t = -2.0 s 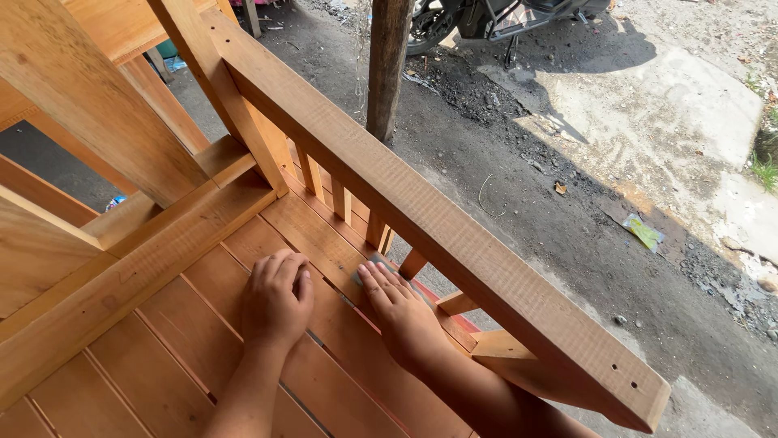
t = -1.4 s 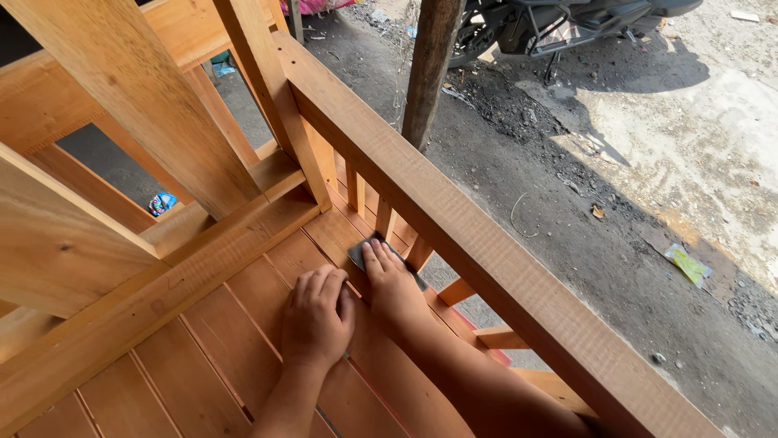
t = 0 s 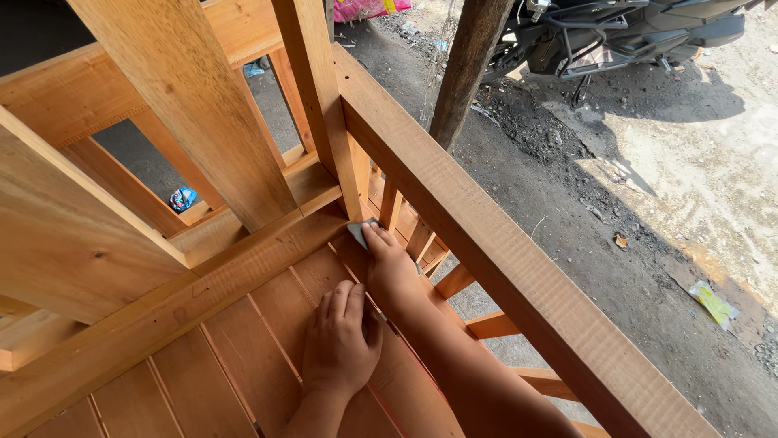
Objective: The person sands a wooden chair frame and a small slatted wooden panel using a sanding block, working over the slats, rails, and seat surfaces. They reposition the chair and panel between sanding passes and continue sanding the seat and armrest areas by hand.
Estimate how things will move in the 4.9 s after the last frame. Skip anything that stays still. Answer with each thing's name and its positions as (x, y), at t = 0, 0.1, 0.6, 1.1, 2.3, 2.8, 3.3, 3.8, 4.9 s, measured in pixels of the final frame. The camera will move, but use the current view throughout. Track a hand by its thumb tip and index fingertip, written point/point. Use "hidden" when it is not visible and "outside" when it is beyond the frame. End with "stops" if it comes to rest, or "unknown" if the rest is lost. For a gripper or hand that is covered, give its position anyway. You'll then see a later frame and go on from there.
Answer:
dark gray sandpaper pad: (366, 232) (376, 242) (382, 246) hidden (366, 227) (363, 233) (375, 253) (394, 279) (472, 378)
left hand: (373, 313)/(359, 286) (372, 313)/(360, 286) (373, 316)/(361, 287) (374, 317)/(362, 285) (378, 319)/(365, 286) (374, 313)/(362, 287) (363, 301)/(351, 284) (363, 299)/(348, 284) (443, 388)/(474, 349)
right hand: (377, 257)/(368, 223) (386, 260)/(376, 233) (390, 256)/(384, 234) (362, 219)/(358, 200) (386, 248)/(372, 214) (372, 244)/(365, 221) (375, 266)/(374, 236) (401, 299)/(395, 268) (480, 430)/(485, 379)

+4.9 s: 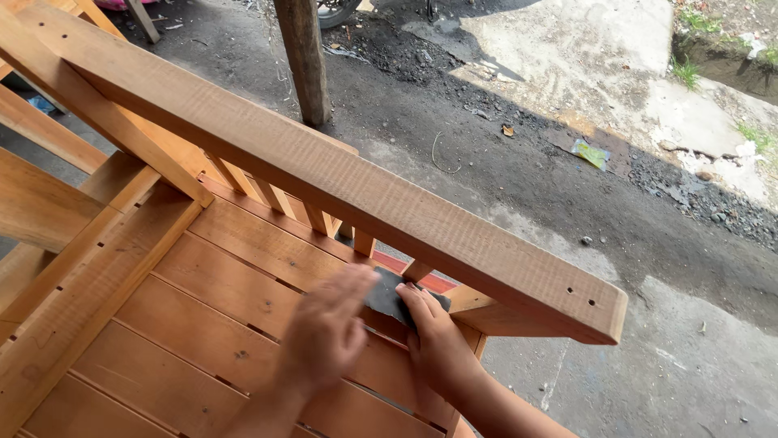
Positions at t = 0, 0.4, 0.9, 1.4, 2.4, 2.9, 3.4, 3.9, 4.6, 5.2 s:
dark gray sandpaper pad: (391, 296) (393, 286) (385, 276) (298, 243) (317, 275) (261, 271) (217, 255) (217, 232) (213, 247) (235, 239)
left hand: (358, 314)/(368, 268) (392, 312)/(413, 292) (392, 301)/(407, 291) (317, 266)/(327, 249) (332, 302)/(344, 270) (293, 287)/(287, 254) (255, 241)/(240, 221) (256, 228)/(227, 205) (253, 241)/(236, 218) (276, 232)/(265, 209)
right hand: (413, 335)/(401, 290) (430, 373)/(441, 348) (423, 366)/(433, 338) (423, 368)/(431, 340) (399, 364)/(424, 302) (371, 356)/(384, 297) (325, 323)/(339, 265) stops

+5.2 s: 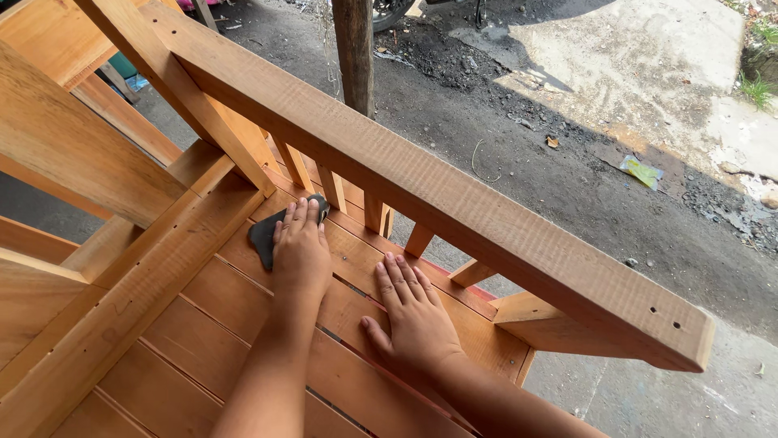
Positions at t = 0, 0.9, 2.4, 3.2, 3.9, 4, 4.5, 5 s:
dark gray sandpaper pad: (286, 230) (305, 249) (397, 316) (436, 386) (443, 375) (420, 397) (476, 282) (488, 284)
left hand: (324, 226)/(315, 203) (337, 248)/(333, 222) (427, 323)/(426, 292) (473, 382)/(471, 344) (482, 386)/(480, 351) (458, 397)/(452, 358) (492, 301)/(485, 272) (503, 291)/(480, 261)
right hand: (366, 318)/(385, 263) (349, 366)/(388, 263) (505, 418)/(487, 372) (510, 413)/(502, 358) (508, 356)/(535, 302) (507, 336)/(537, 275) (550, 319)/(533, 266) (576, 315)/(540, 262)

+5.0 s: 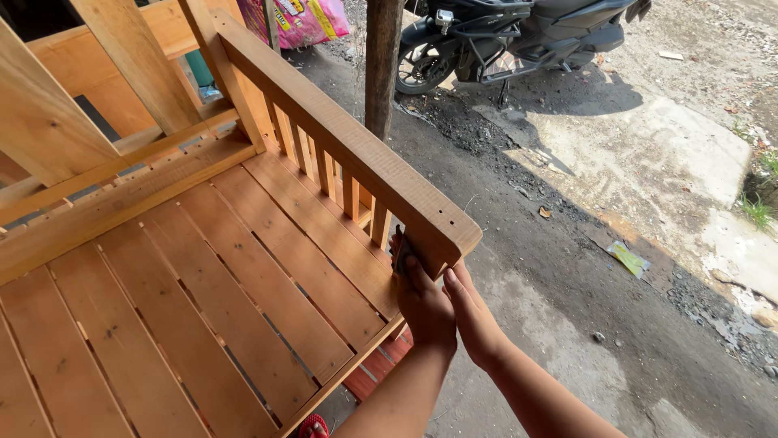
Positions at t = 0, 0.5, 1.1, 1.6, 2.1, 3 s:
dark gray sandpaper pad: (400, 251) (257, 336) (276, 197) (156, 246) (65, 261) (219, 187)
left hand: (406, 253)/(402, 236) (292, 341)/(294, 307) (302, 201)/(304, 180) (188, 247)/(189, 225) (97, 242)/(89, 229) (244, 165)/(245, 170)
right hand: (450, 274)/(443, 242) (337, 330)/(353, 297) (326, 285)/(338, 246) (299, 252)/(311, 215) (273, 215)/(292, 183) (263, 221)/(284, 180)

